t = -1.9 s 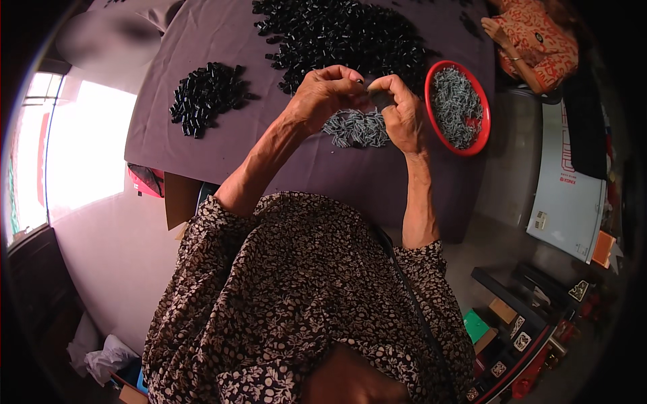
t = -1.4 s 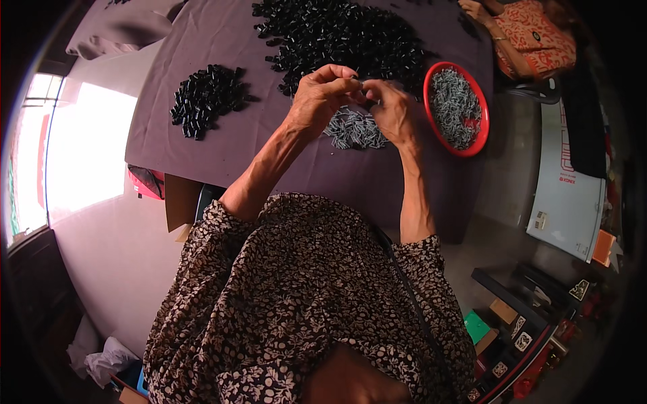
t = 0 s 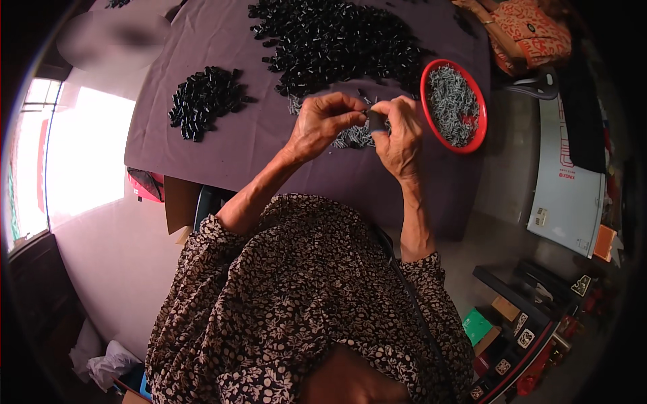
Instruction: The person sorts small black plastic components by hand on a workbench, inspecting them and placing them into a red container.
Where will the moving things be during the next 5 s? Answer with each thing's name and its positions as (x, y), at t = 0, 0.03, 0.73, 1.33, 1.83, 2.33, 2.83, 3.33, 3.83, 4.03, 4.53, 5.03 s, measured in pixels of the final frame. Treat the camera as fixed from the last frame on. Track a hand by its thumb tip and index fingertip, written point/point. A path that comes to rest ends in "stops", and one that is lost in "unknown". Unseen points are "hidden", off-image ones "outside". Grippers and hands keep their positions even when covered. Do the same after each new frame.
small black plastic piece: (364, 111) (364, 116) (351, 113) (333, 99) (336, 100) (357, 94) (368, 89) (367, 89) (369, 93) (369, 94) (366, 97) (366, 119)
small black plastic cap: hidden hidden hidden hidden hidden (378, 87) (380, 86) (378, 87) (374, 92) (372, 94) (369, 97) (368, 118)
left hand: (362, 115)/(363, 110) (361, 120)/(362, 115) (347, 116)/(349, 112) (330, 103)/(331, 100) (333, 103)/(334, 100) (351, 98)/(352, 93) (364, 93)/(367, 86) (366, 94)/(367, 87) (367, 96)/(367, 88) (369, 99)/(368, 93) (359, 97)/(363, 100) (362, 119)/(363, 122)
right hand: (381, 120)/(379, 108) (379, 124)/(377, 112) (401, 105)/(397, 85) (404, 92)/(399, 80) (376, 85)/(368, 77) (384, 89)/(379, 81) (403, 103)/(387, 82) (405, 105)/(387, 81) (401, 104)/(381, 84) (399, 102)/(376, 85) (380, 109)/(371, 89) (373, 130)/(377, 124)

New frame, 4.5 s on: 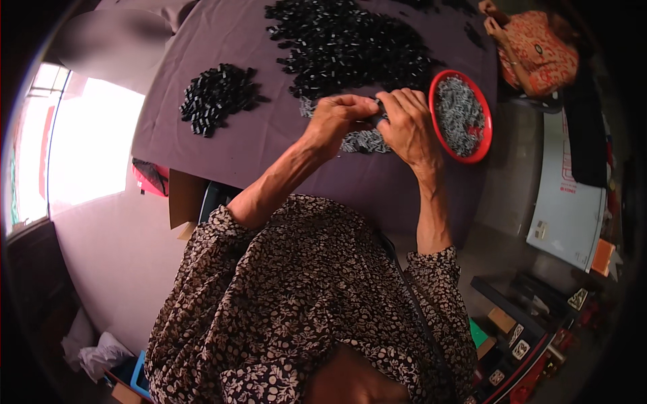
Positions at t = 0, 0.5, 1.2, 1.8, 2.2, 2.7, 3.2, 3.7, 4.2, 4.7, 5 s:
small black plastic piece: (377, 103) (375, 124) (376, 133) (375, 137) hidden hidden hidden hidden hidden hidden hidden
small black plastic cap: (379, 103) (377, 124) hidden hidden hidden hidden hidden hidden hidden hidden hidden
small black plastic piece: hidden hidden hidden hidden hidden hidden (364, 90) (350, 94) (353, 96) (356, 95) (359, 97)
left hand: (370, 103)/(373, 106) (371, 124)/(372, 128) (373, 135)/(374, 138) (373, 142)/(374, 145) (258, 84)/(256, 76) (324, 103)/(326, 92) (363, 90)/(365, 89) (347, 96)/(349, 93) (353, 99)/(354, 93) stops
right hand: (389, 116)/(382, 95) (382, 136)/(385, 130) (384, 143)/(386, 142) (384, 144)/(384, 143) (384, 104)/(380, 96) (382, 105)/(377, 99) (405, 94)/(400, 89) (389, 108)/(384, 101) (383, 103)/(379, 96) (381, 101)/(377, 96) (381, 101)/(381, 91)

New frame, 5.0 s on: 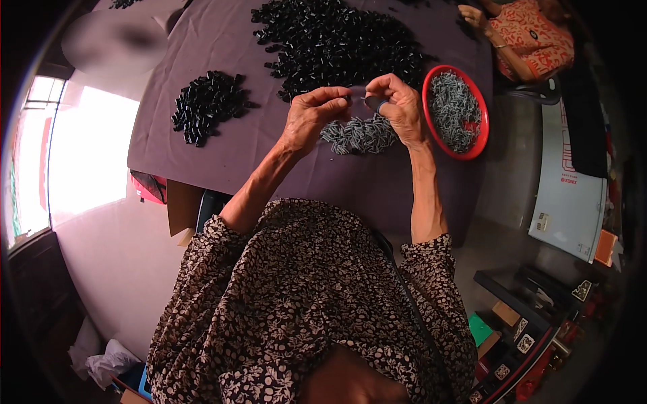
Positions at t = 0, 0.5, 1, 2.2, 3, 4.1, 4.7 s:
small black plastic piece: (348, 98) (352, 104) (357, 106) (348, 92) (366, 102) stops
small black plastic cap: hidden hidden hidden (364, 83) (376, 95) (374, 97) hidden
left hand: (341, 100)/(347, 94) (347, 106)/(354, 100) (350, 116)/(356, 107) (342, 95)/(346, 93) (360, 103)/(365, 99) (357, 100)/(364, 92) (362, 104)/(364, 95)
right hand: (371, 101)/(370, 91) (373, 108)/(361, 90) (374, 115)/(361, 97) (369, 88)/(365, 81) (402, 112)/(381, 88) (392, 109)/(380, 94) (387, 110)/(378, 94)

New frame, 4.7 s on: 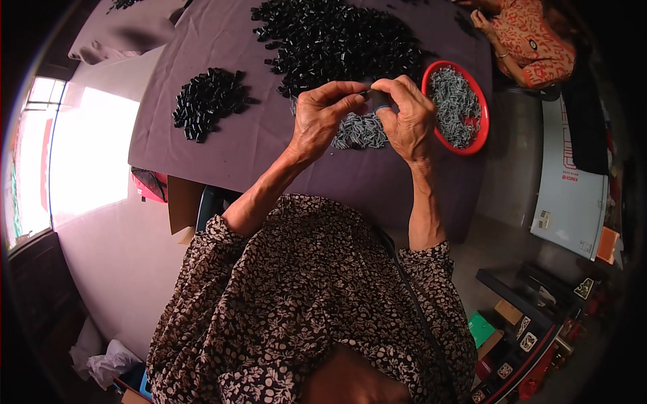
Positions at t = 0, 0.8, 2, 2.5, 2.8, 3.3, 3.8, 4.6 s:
small black plastic piece: (364, 94) (363, 95) (364, 97) (367, 97) (367, 97) (365, 97) (362, 94) (364, 114)
small black plastic cap: hidden hidden hidden (374, 93) (372, 94) (368, 96) (366, 92) (366, 114)
left hand: (362, 97)/(364, 88) (356, 94)/(363, 86) (359, 99)/(365, 96) (361, 98)/(366, 93) (365, 100)/(367, 92) (363, 100)/(367, 94) (354, 93)/(359, 97) (358, 113)/(360, 119)
right hand: (387, 103)/(378, 87) (389, 107)/(380, 89) (401, 104)/(384, 83) (400, 104)/(377, 84) (398, 105)/(376, 85) (394, 103)/(370, 86) (380, 109)/(371, 85) (369, 129)/(368, 114)

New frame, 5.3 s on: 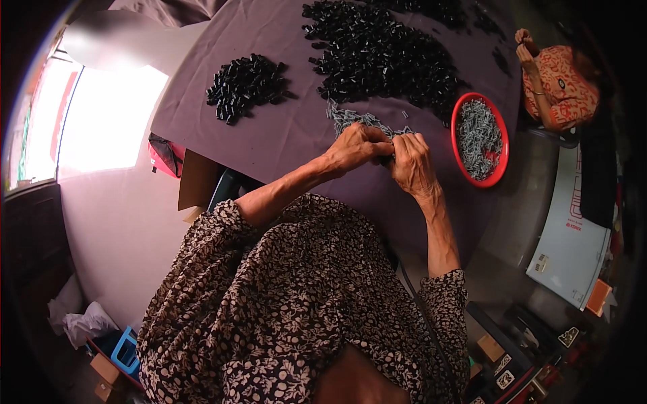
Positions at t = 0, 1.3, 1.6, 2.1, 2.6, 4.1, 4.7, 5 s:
small gray pin: hidden hidden (414, 113) hidden hidden (421, 123) (422, 125) (420, 118)
left hand: (387, 149)/(387, 153) (251, 79)/(247, 72) (300, 84)/(297, 75) (401, 112)/(396, 114) (387, 98)/(388, 105) (365, 90)/(374, 88) (354, 98)/(364, 97) (367, 98)/(371, 96)
right hand: (389, 151)/(396, 150) (411, 121)/(408, 114) (421, 119)/(415, 113) (409, 125)/(403, 116) (411, 126)/(405, 109) (428, 134)/(423, 125) (427, 135)/(424, 127) (426, 130)/(422, 121)

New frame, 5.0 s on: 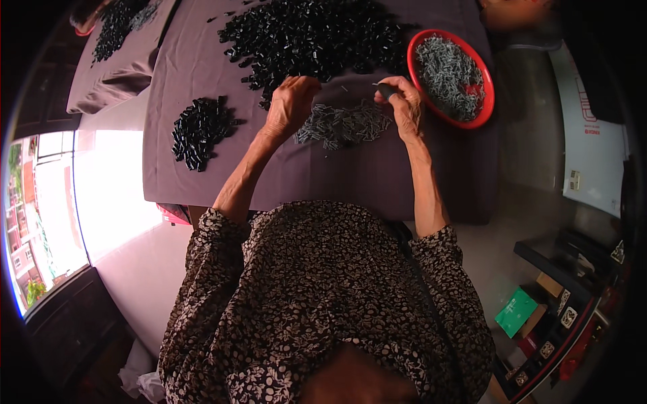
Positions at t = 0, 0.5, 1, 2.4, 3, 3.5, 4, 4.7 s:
small gray pin: (375, 85) (339, 87) (333, 84) (340, 80) hidden hidden hidden hidden
small black plastic piece: hidden (335, 88) (331, 85) (335, 83) (332, 76) (349, 73) (348, 74) (348, 95)
small black plastic cap: hidden hidden hidden (350, 78) (340, 76) (358, 65) (353, 67) (350, 92)
left hand: (313, 89)/(316, 86) (326, 90)/(333, 82) (326, 88)/(331, 81) (326, 85)/(335, 80) (324, 79)/(332, 72) (340, 79)/(347, 75) (344, 79)/(348, 69) (341, 96)/(347, 100)
right hand: (387, 94)/(379, 86) (364, 99)/(348, 84) (353, 89)/(338, 80) (366, 91)/(354, 71) (368, 88)/(345, 73) (370, 65)/(361, 53) (366, 74)/(359, 61) (362, 115)/(351, 86)

